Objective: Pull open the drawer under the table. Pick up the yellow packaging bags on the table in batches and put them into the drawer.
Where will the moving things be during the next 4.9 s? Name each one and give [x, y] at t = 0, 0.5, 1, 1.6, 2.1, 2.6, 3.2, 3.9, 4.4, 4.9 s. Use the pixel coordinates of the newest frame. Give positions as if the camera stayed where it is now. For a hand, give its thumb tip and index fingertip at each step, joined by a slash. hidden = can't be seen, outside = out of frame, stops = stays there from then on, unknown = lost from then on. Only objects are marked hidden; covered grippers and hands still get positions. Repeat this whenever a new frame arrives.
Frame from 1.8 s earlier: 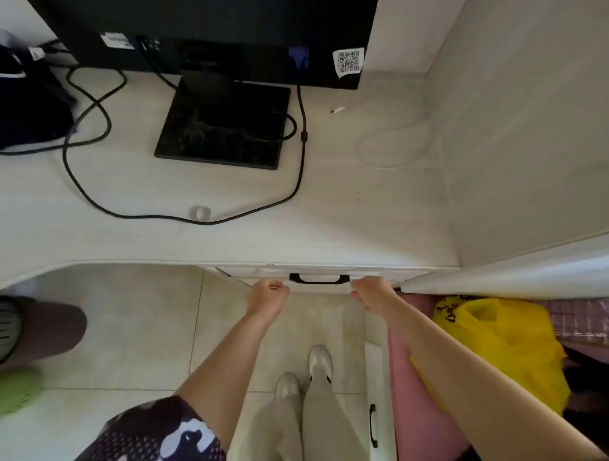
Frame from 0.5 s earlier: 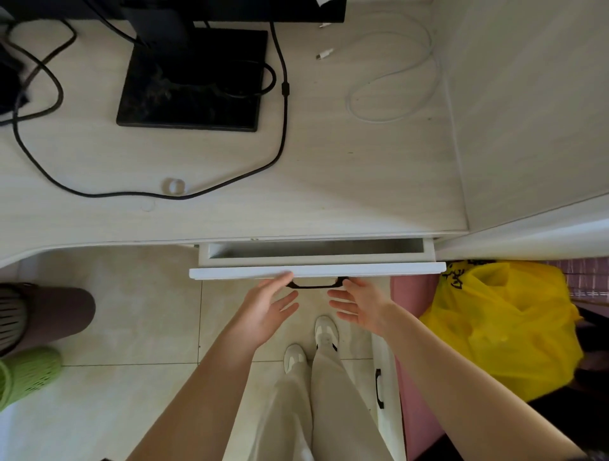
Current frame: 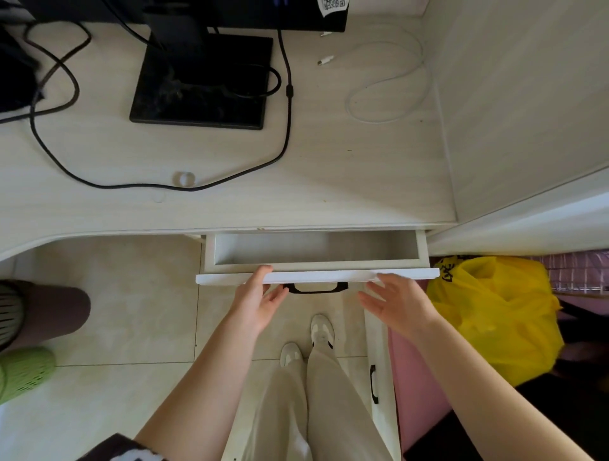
white wooden drawer: [317, 253] [317, 275] [317, 299] [317, 291] [317, 291] [317, 291] hidden hidden hidden hidden
left hand: [275, 268]/[273, 273] [275, 317]/[272, 320] [274, 371]/[270, 371] [258, 422]/[260, 407] outside outside outside outside outside outside
right hand: [373, 280]/[370, 277] [386, 317]/[385, 313] [389, 373]/[391, 369] [401, 405]/[393, 399] [208, 426]/[211, 398] outside outside outside outside outside

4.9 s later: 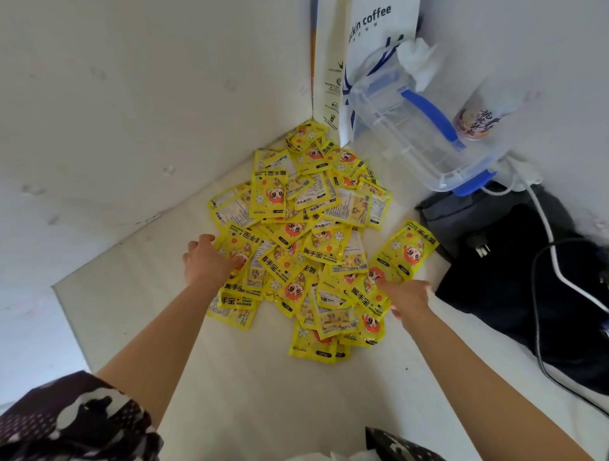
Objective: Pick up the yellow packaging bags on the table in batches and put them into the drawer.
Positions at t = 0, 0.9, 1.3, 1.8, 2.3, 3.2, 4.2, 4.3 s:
bunch of yellow packets: [235, 249] [221, 272] [227, 238] [223, 247] [219, 272] [251, 268] [266, 270] [266, 270]
bunch of yellow packets: [377, 283] [406, 293] [410, 257] [398, 246] [400, 249] [364, 284] [357, 283] [357, 286]
left hand: [243, 256]/[211, 237] [230, 284]/[216, 283] [234, 247]/[219, 247] [232, 254]/[222, 254] [235, 282]/[218, 275] [269, 268]/[263, 272] [284, 265]/[254, 266] [284, 266]/[251, 269]
right hand: [374, 276]/[420, 288] [398, 288]/[401, 281] [405, 250]/[413, 249] [395, 242]/[399, 236] [400, 247]/[406, 242] [368, 279]/[363, 275] [354, 279]/[354, 275] [356, 282]/[357, 279]

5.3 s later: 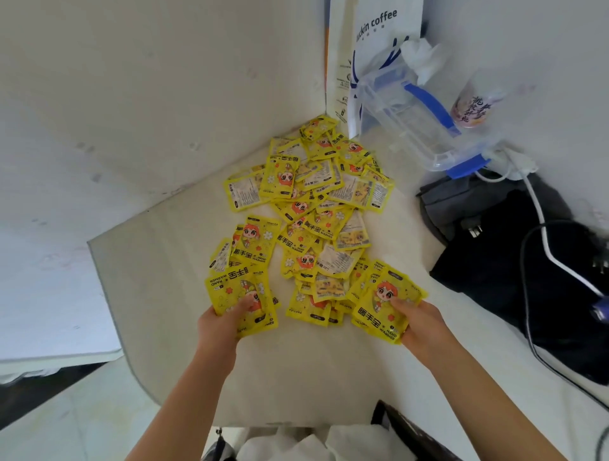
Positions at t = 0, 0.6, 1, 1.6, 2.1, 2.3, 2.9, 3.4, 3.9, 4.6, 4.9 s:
bunch of yellow packets: [242, 299] [227, 376] outside outside outside outside outside outside outside outside outside
bunch of yellow packets: [385, 299] [353, 394] outside outside outside outside outside outside outside stops
left hand: [255, 300]/[248, 293] [234, 382]/[239, 367] outside/[246, 451] outside outside outside outside outside outside outside outside
right hand: [390, 303]/[385, 292] [361, 397]/[359, 383] outside outside outside outside outside outside outside outside outside

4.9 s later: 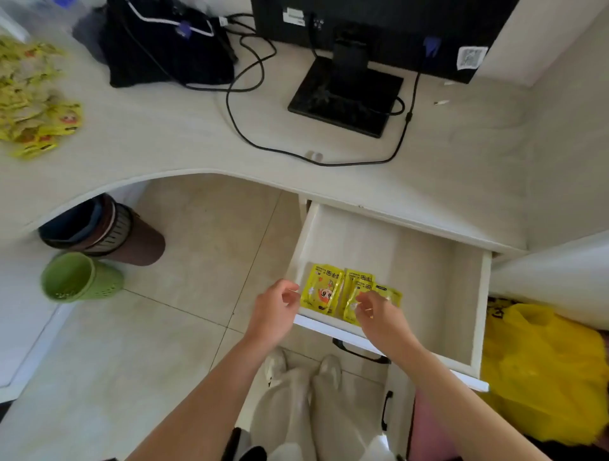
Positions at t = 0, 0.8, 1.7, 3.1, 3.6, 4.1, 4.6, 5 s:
bunch of yellow packets: hidden hidden hidden [33, 114] [42, 108] [5, 103] [2, 120] [2, 118]
left hand: [295, 298]/[299, 291] [35, 354]/[43, 342] outside outside outside outside outside outside
right hand: [360, 306]/[355, 300] [118, 323]/[124, 318] outside [11, 106]/[55, 88] [24, 111]/[57, 100] outside/[8, 112] outside/[20, 119] outside/[15, 115]

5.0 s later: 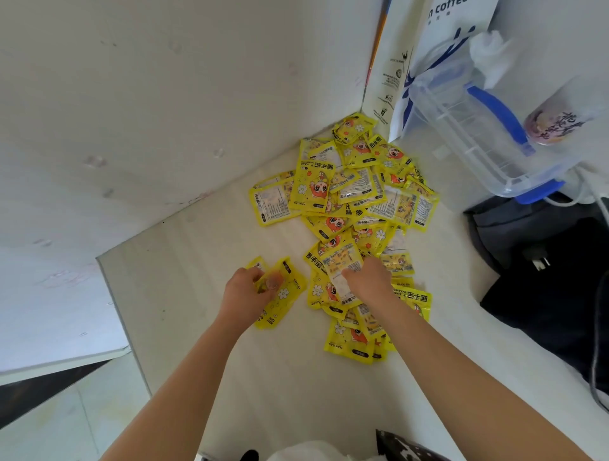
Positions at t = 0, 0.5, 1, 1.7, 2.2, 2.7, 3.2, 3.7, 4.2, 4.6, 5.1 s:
bunch of yellow packets: [276, 292] [258, 302] [248, 300] [263, 289] [265, 307] [284, 353] [275, 416] outside outside outside outside
bunch of yellow packets: [343, 272] [360, 291] [396, 318] [383, 307] [398, 324] [411, 389] outside outside outside outside outside
left hand: [274, 287]/[266, 282] [255, 307]/[249, 306] [241, 301]/[230, 297] [262, 285]/[250, 285] [261, 303]/[251, 301] [275, 345]/[272, 341] [270, 406]/[269, 388] outside outside outside outside
right hand: [345, 267]/[356, 273] [363, 280]/[362, 276] [397, 311]/[399, 299] [384, 304]/[391, 293] [393, 315]/[395, 304] [410, 364]/[410, 348] outside/[401, 451] outside outside outside outside

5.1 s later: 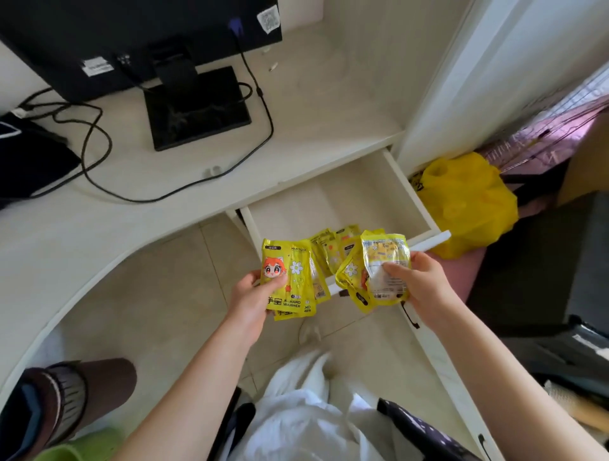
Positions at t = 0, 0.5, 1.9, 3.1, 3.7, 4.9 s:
bunch of yellow packets: [291, 278] [322, 237] [336, 245] [336, 245] hidden hidden
bunch of yellow packets: [376, 269] [399, 204] [383, 216] [315, 295] hidden hidden
left hand: [288, 279]/[279, 274] [325, 236]/[312, 237] [328, 256]/[321, 251] outside outside outside
right hand: [382, 266]/[388, 258] [401, 207]/[406, 199] [393, 221]/[390, 218] [160, 416]/[153, 407] outside outside

